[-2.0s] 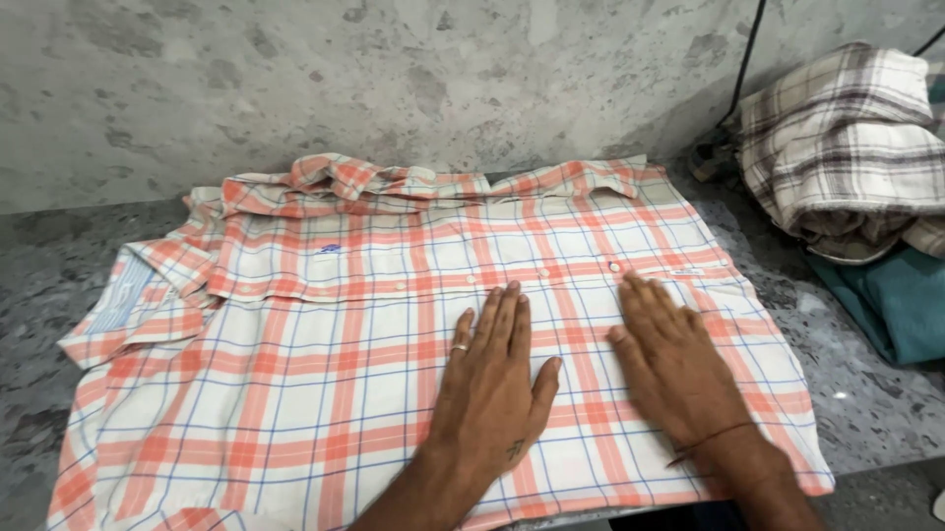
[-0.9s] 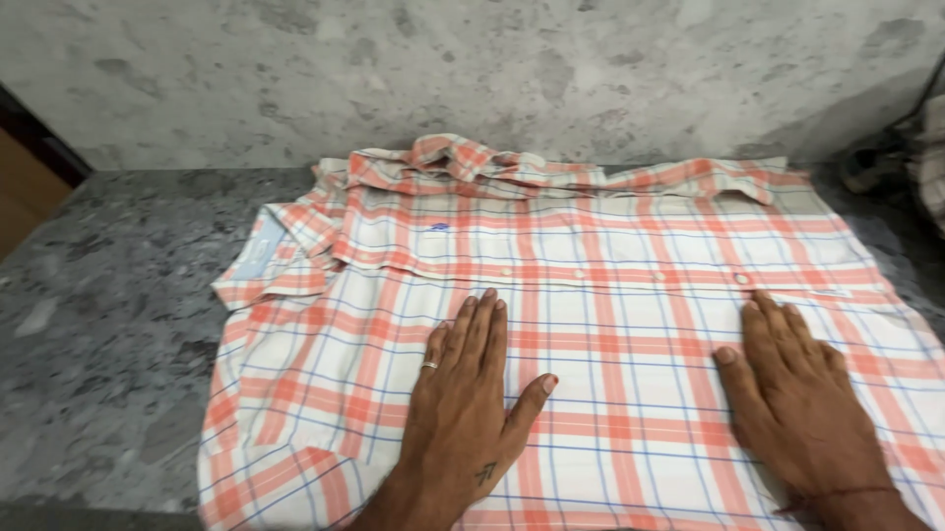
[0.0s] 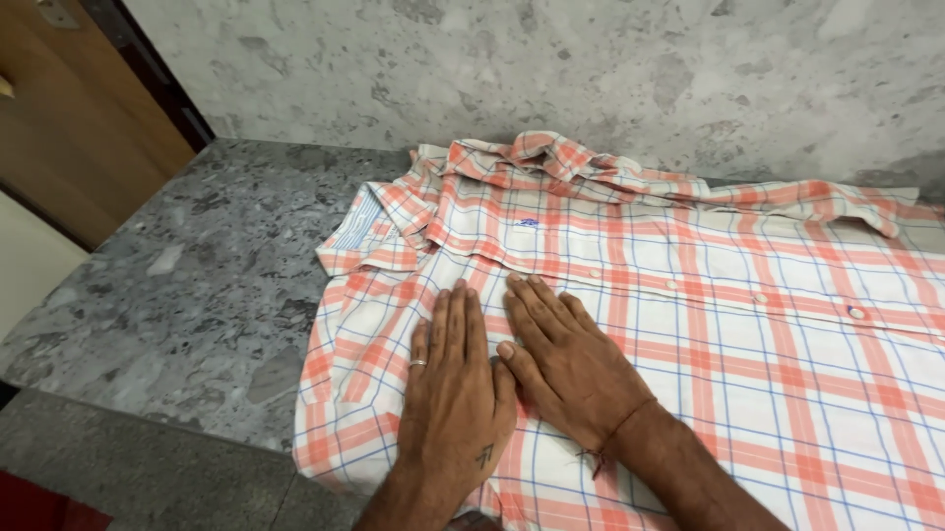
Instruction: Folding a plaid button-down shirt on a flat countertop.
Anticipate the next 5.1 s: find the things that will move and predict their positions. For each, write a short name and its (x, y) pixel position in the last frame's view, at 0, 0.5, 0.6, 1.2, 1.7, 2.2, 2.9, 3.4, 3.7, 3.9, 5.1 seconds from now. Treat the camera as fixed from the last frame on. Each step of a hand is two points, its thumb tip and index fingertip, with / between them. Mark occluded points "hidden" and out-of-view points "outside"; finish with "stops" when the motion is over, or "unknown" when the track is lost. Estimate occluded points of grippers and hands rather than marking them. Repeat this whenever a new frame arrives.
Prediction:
left hand: (502, 358)/(465, 297) (420, 326)/(361, 279) (409, 318)/(350, 277) (383, 304)/(349, 257) (361, 325)/(328, 286) (491, 329)/(459, 273) (522, 327)/(483, 281) (408, 328)/(359, 282) (464, 326)/(419, 277) (543, 344)/(519, 290) (475, 318)/(425, 266)

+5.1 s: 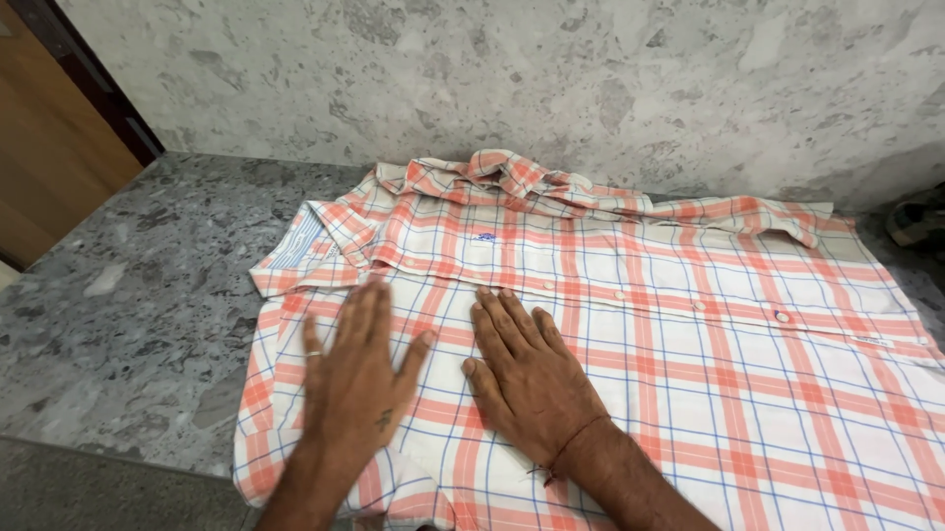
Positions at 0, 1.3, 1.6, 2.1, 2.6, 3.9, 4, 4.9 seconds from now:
orange and white plaid shirt: (594, 342) (594, 342) (594, 342) (594, 342) (594, 342) (594, 327) (595, 323) (575, 293)
left hand: (431, 332)/(380, 282) (522, 362)/(489, 296) (523, 364)/(491, 299) (523, 366)/(492, 301) (539, 377)/(522, 326) (506, 437)/(538, 403) (480, 428)/(499, 393) (410, 305)/(428, 239)
right hand: (471, 364)/(482, 309) (624, 389)/(641, 325) (736, 397)/(756, 335) (750, 395)/(772, 340) (864, 406)/(900, 362) (695, 462)/(691, 411) (726, 435)/(723, 407) (835, 370)/(801, 337)

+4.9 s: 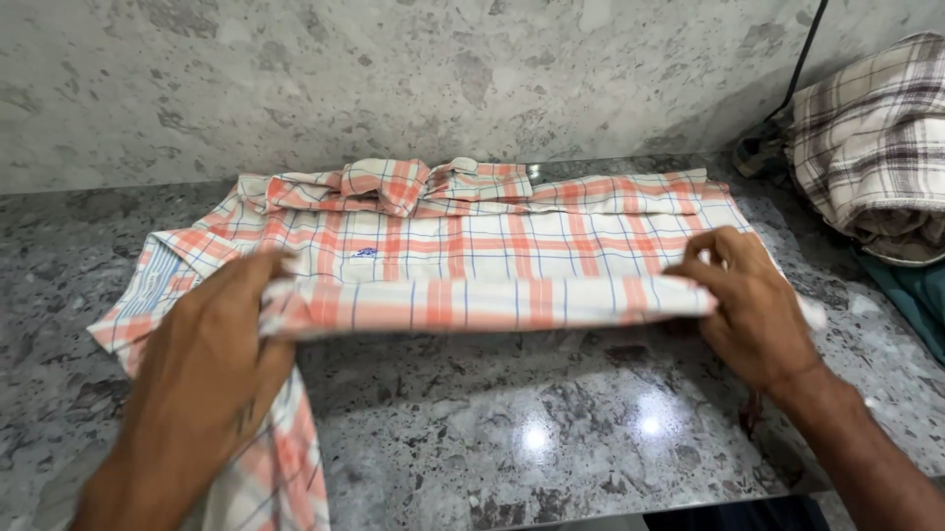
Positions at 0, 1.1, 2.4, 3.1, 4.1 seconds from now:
orange and white plaid shirt: (450, 280) (456, 360) (465, 301) (459, 293) (479, 255)
left hand: (281, 331)/(288, 256) (198, 304)/(192, 279) (174, 295)/(150, 306) (150, 277)/(150, 273) (390, 287)/(297, 234)
right hand: (696, 297)/(664, 274) (745, 313)/(747, 316) (529, 245)/(537, 237) (391, 307)/(415, 243) (421, 174)/(430, 166)

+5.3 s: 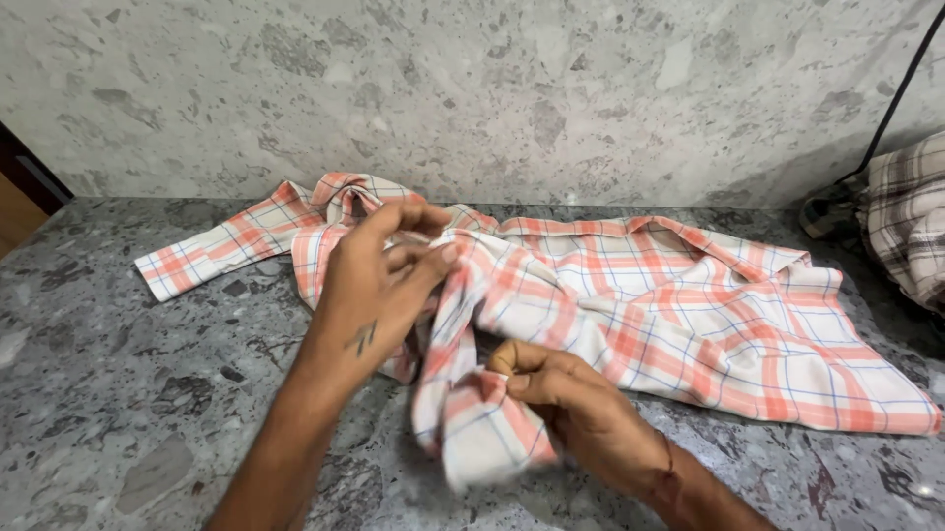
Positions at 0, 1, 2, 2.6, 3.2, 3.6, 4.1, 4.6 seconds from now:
orange and white plaid shirt: (554, 310) (531, 358) (528, 357) (548, 358) (551, 335) (551, 335) (551, 335) (551, 351)
right hand: (509, 382)/(500, 392) (660, 322)/(688, 312) (736, 342)/(767, 303) (689, 296)/(712, 272) (675, 280)/(706, 248) (676, 277)/(702, 242) (748, 342)/(740, 334) (804, 490)/(796, 422)

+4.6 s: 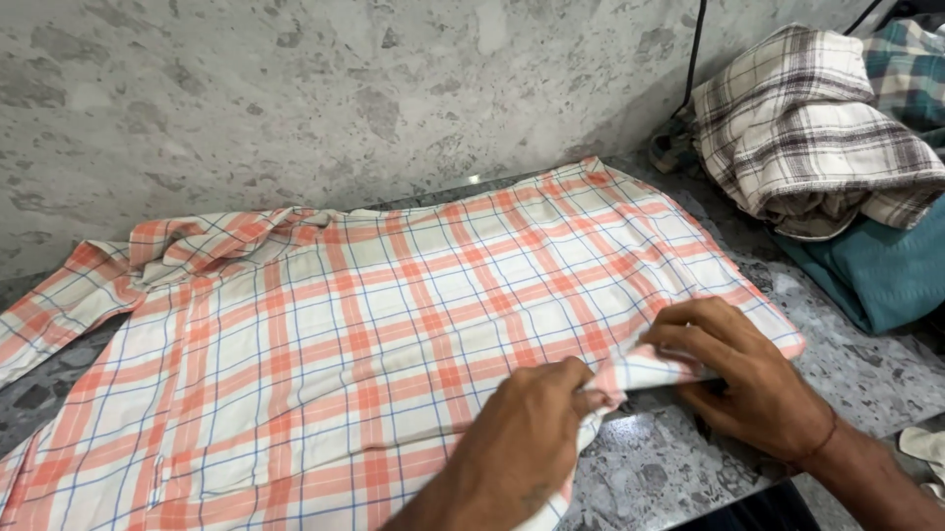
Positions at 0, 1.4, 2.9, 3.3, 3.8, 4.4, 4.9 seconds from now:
orange and white plaid shirt: (406, 354) (391, 352) (411, 350) (415, 337) (395, 339) (382, 367) (427, 376)
left hand: (596, 404)/(584, 404) (543, 333)/(558, 328) (346, 273)/(337, 232) (289, 256)/(287, 217) (267, 259)/(265, 223) (469, 361)/(461, 337) (459, 366)/(452, 335)
right hand: (668, 399)/(649, 342) (709, 255)/(718, 228) (610, 201)/(626, 191) (600, 181)/(608, 182) (627, 187)/(642, 185) (746, 226)/(747, 285) (860, 309)/(892, 355)

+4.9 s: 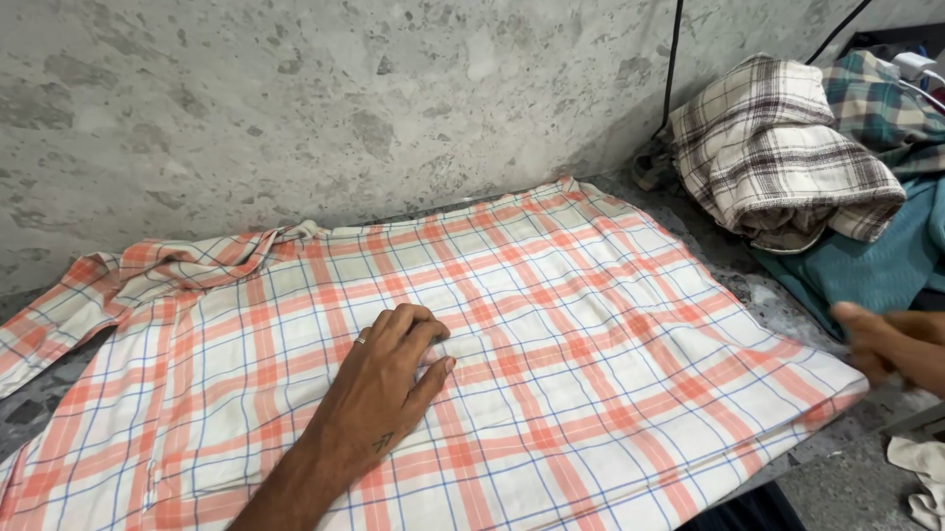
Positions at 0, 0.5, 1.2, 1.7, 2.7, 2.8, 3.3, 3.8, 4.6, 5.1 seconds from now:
orange and white plaid shirt: (421, 376) (426, 376) (415, 369) (404, 369) (404, 364) (409, 364) (410, 364) (431, 352) (441, 335) (441, 335)
left hand: (452, 366)/(446, 338) (434, 355)/(431, 342) (623, 513)/(600, 476) (545, 424)/(540, 429) (579, 463)/(565, 457) (567, 449)/(556, 455) (646, 505)/(634, 490) (654, 489)/(657, 476) (335, 277)/(314, 236) (290, 253)/(244, 280)
right hand: (840, 319)/(873, 365) (807, 296)/(786, 311) (713, 229)/(720, 219) (637, 362)/(632, 294) (635, 282)/(632, 257) (634, 342)/(625, 299) (701, 352)/(698, 332) (832, 346)/(798, 349) (566, 246)/(583, 207) (564, 196)/(574, 178)

